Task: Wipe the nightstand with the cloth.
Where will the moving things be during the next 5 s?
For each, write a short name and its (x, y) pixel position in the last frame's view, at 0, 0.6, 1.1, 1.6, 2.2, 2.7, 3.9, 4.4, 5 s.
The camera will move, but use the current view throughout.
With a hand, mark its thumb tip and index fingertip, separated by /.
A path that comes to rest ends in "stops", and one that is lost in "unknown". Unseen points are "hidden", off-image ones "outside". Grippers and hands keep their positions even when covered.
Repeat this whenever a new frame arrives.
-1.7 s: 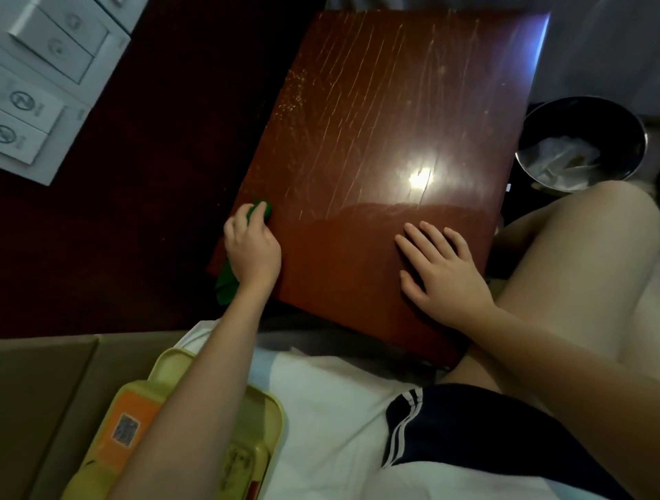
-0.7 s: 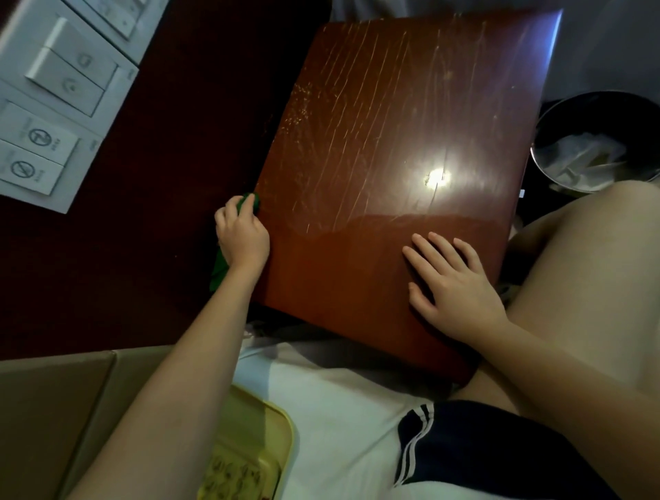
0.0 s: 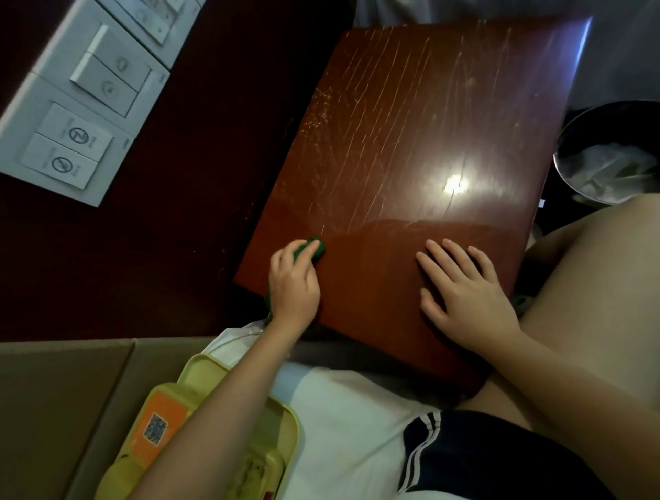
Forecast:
green cloth: (292, 272) (260, 224) (290, 274) (265, 256) (263, 215) (278, 254) (264, 209) (286, 258) (293, 255)
left hand: (305, 259)/(313, 242) (271, 199)/(274, 183) (308, 254)/(315, 237) (283, 235)/(290, 219) (277, 192)/(278, 174) (301, 229)/(307, 210) (277, 188)/(282, 173) (311, 237)/(321, 220) (320, 240)/(332, 225)

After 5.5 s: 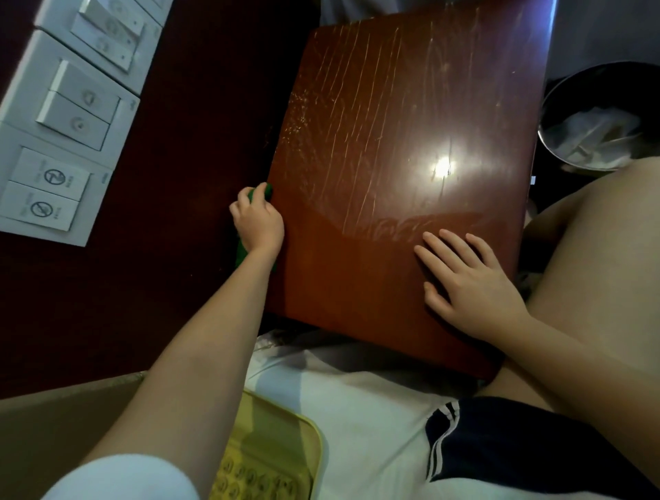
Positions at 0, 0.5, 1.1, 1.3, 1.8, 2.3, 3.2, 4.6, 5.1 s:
green cloth: (252, 226) (283, 252) (282, 250) (258, 226) (256, 227) (316, 287) (296, 276) (346, 286) (432, 300)
left hand: (260, 199)/(262, 184) (308, 231)/(314, 212) (309, 237)/(323, 220) (272, 206)/(278, 189) (268, 201)/(269, 185) (344, 259)/(348, 239) (305, 242)/(294, 224) (357, 243)/(344, 220) (480, 277)/(480, 252)
right hand: (424, 280)/(423, 249) (424, 280)/(423, 248) (424, 280)/(423, 248) (425, 279)/(421, 247) (424, 279)/(421, 246) (425, 280)/(423, 250) (434, 280)/(417, 241) (506, 279)/(490, 226) (508, 275)/(497, 218)

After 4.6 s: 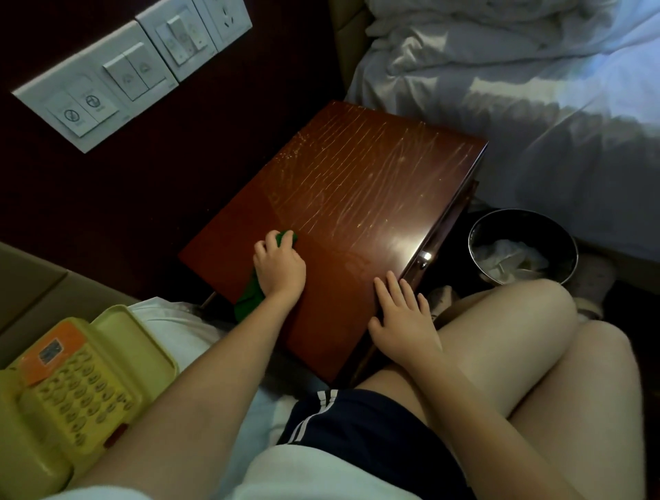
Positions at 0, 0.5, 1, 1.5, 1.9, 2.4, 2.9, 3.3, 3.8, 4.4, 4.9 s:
green cloth: (264, 277) (318, 309) (286, 277) (332, 290) (289, 310) (335, 276) (318, 318) (287, 295) (309, 345) (296, 327) (305, 362)
left hand: (286, 247)/(286, 228) (356, 303)/(368, 289) (310, 250)/(314, 231) (368, 284)/(378, 275) (320, 303)/(337, 290) (368, 259)/(379, 249) (358, 327)/(377, 312) (320, 277)/(331, 261) (343, 345)/(360, 327) (325, 312)/(337, 297) (334, 373)/(360, 356)
right hand: (372, 310)/(378, 270) (376, 309)/(385, 267) (383, 303)/(384, 266) (388, 302)/(392, 268) (390, 304)/(388, 273) (392, 304)/(384, 281) (391, 303)/(386, 281) (386, 300)/(381, 277) (373, 306)/(376, 271) (374, 305)/(376, 270) (380, 308)/(377, 276)

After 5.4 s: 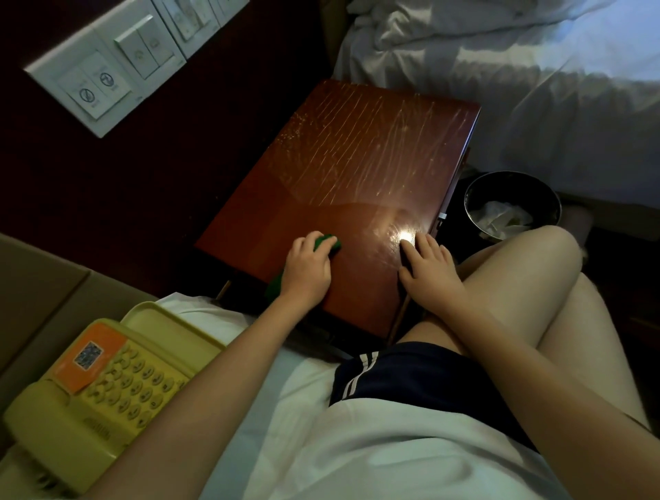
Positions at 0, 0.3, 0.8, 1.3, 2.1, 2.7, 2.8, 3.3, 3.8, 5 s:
green cloth: (299, 269) (275, 249) (247, 220) (278, 238) (272, 230) (257, 211) (263, 213) (318, 261) (277, 233) (249, 198)
left hand: (322, 251)/(330, 234) (296, 221)/(299, 208) (262, 196)/(263, 184) (304, 216)/(311, 201) (300, 215)/(311, 207) (269, 188)/(269, 174) (276, 191)/(277, 177) (349, 242)/(356, 231) (305, 217)/(315, 208) (262, 178)/(265, 166)
right hand: (401, 263)/(403, 233) (380, 256)/(391, 225) (375, 257)/(388, 228) stops

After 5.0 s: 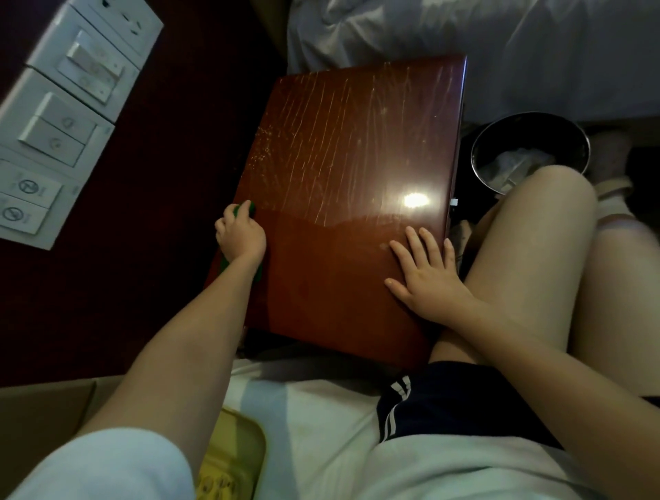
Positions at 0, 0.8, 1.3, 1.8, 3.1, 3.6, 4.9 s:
green cloth: (237, 240) (323, 286) (244, 253) (230, 232) (315, 275) (246, 249) (262, 234)
left hand: (243, 216)/(243, 200) (355, 273)/(368, 253) (259, 227)/(262, 211) (235, 211)/(231, 196) (349, 262)/(361, 242) (268, 227)/(276, 209) (277, 210)/(277, 192)

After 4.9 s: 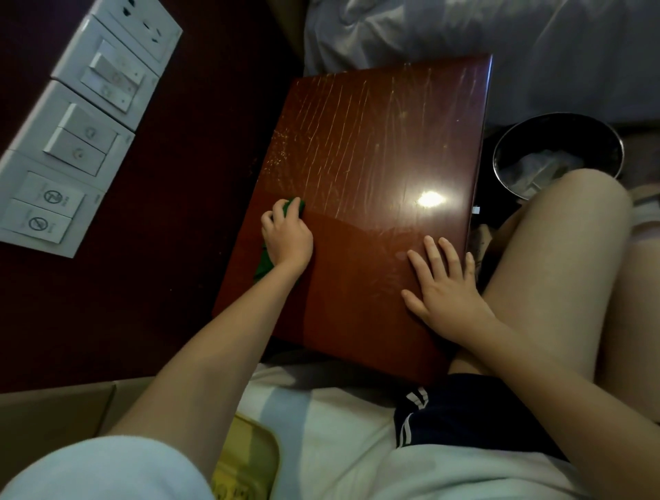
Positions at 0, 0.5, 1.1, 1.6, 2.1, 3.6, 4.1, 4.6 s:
green cloth: (277, 240) (331, 275) (313, 268) (278, 245) (322, 268) (380, 322) (361, 295) (395, 307)
left hand: (292, 216)/(293, 197) (359, 253)/(365, 232) (339, 247)/(348, 227) (290, 217)/(287, 200) (347, 242)/(351, 220) (418, 305)/(426, 280) (391, 265)/(394, 243) (433, 297)/(449, 270)
right hand: (401, 286)/(409, 244) (401, 285)/(410, 243) (402, 285)/(409, 243) (401, 285)/(409, 242) (402, 285)/(409, 242) (439, 271)/(430, 234) (453, 275)/(446, 238) (481, 282)/(470, 235)

